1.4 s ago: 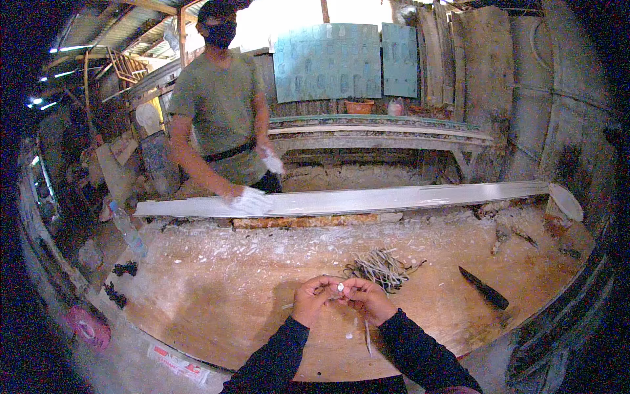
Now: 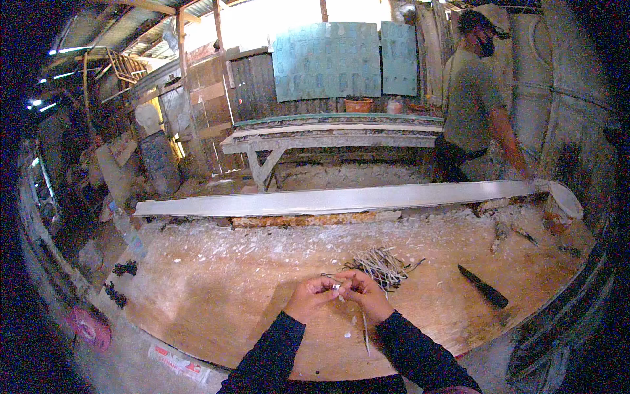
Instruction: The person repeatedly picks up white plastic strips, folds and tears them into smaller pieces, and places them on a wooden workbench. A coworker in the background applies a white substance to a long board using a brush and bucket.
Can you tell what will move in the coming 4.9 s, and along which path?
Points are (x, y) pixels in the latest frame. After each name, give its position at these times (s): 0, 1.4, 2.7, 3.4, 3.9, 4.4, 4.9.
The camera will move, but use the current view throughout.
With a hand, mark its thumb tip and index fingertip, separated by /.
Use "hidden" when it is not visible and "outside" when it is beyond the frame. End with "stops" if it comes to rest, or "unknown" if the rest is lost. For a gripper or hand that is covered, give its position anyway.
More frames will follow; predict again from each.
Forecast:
white plastic strip: (338, 289) (337, 292) (351, 279) (341, 275) (331, 280) (349, 295) (328, 282)
left hand: (339, 291)/(342, 287) (342, 297)/(343, 289) (332, 290)/(333, 274) (321, 280)/(320, 276) (323, 280)/(316, 271) (343, 319)/(347, 292) (309, 278)/(306, 273)
right hand: (341, 288)/(341, 285) (344, 293)/(346, 282) (343, 289)/(345, 274) (354, 281)/(348, 270) (342, 293)/(345, 280) (352, 281)/(355, 267) (346, 286)/(349, 283)

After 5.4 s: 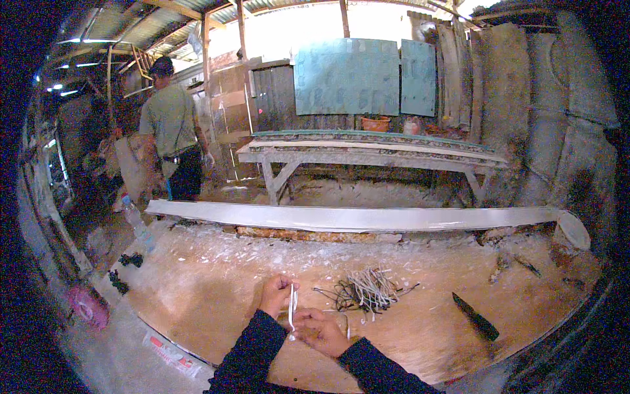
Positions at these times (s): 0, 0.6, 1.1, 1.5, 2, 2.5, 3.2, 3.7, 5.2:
white plastic strip: (292, 308) (331, 309) (324, 293) (290, 299) (316, 302) (345, 303) (311, 303) (308, 312) (300, 309)
left hand: (296, 287)/(292, 287) (319, 318)/(317, 314) (305, 293)/(301, 292) (284, 280)/(281, 277) (308, 299)/(306, 297) (325, 321)/(322, 318) (295, 286)/(290, 288) (303, 297)/(301, 295) (298, 294)/(295, 295)
right hand: (298, 335)/(292, 325) (343, 294)/(344, 292) (345, 296)/(343, 288) (303, 326)/(299, 318) (326, 311)/(327, 307) (362, 287)/(365, 281) (322, 314)/(322, 307) (312, 330)/(313, 326) (313, 331)/(308, 325)

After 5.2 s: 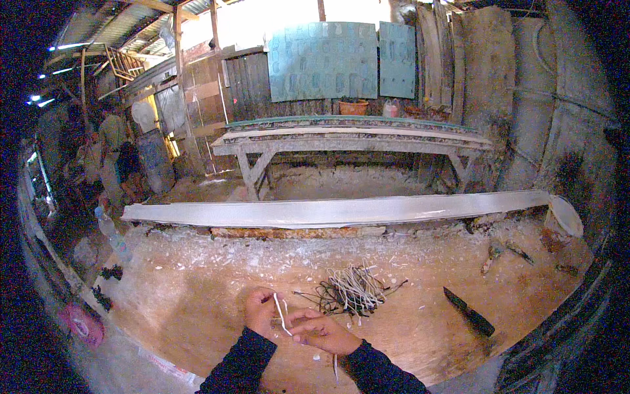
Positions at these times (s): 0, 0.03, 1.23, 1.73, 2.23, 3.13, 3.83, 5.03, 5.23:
white plastic strip: (282, 314) (283, 314) (312, 296) (286, 314) (307, 301) (320, 295) (294, 312) (316, 294) (288, 300)
left hand: (278, 296)/(276, 297) (280, 296)/(278, 298) (296, 295)/(289, 298) (288, 288)/(283, 290) (306, 301)/(303, 299) (304, 298)/(300, 300) (295, 296)/(296, 296) (294, 293)/(295, 290) (281, 284)/(280, 283)
right hand: (296, 340)/(290, 333) (296, 341)/(291, 334) (333, 298)/(331, 291) (292, 340)/(288, 333) (317, 311)/(320, 311) (340, 293)/(341, 288) (298, 331)/(298, 326) (331, 299)/(335, 295) (303, 328)/(298, 321)

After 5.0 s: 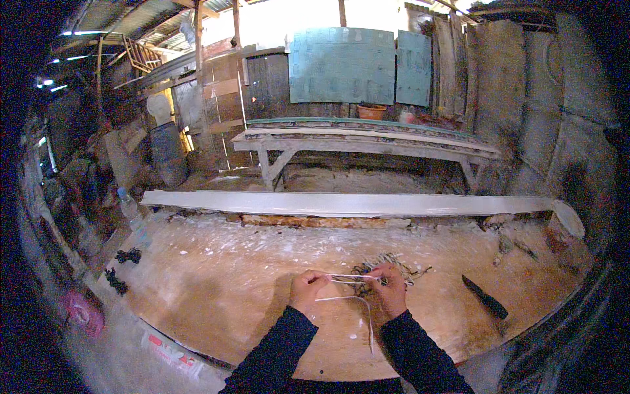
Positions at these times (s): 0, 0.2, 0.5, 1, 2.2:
white plastic strip: (350, 279) (324, 285) (326, 297) (356, 289) (331, 282)
left hand: (328, 279)/(328, 277) (315, 271)/(314, 270) (322, 277)/(321, 277) (352, 307)/(352, 304) (313, 269)/(313, 272)
right hand: (367, 282)/(371, 279) (341, 309)/(338, 302) (334, 320)/(329, 314) (368, 282)/(371, 280) (350, 295)/(353, 288)

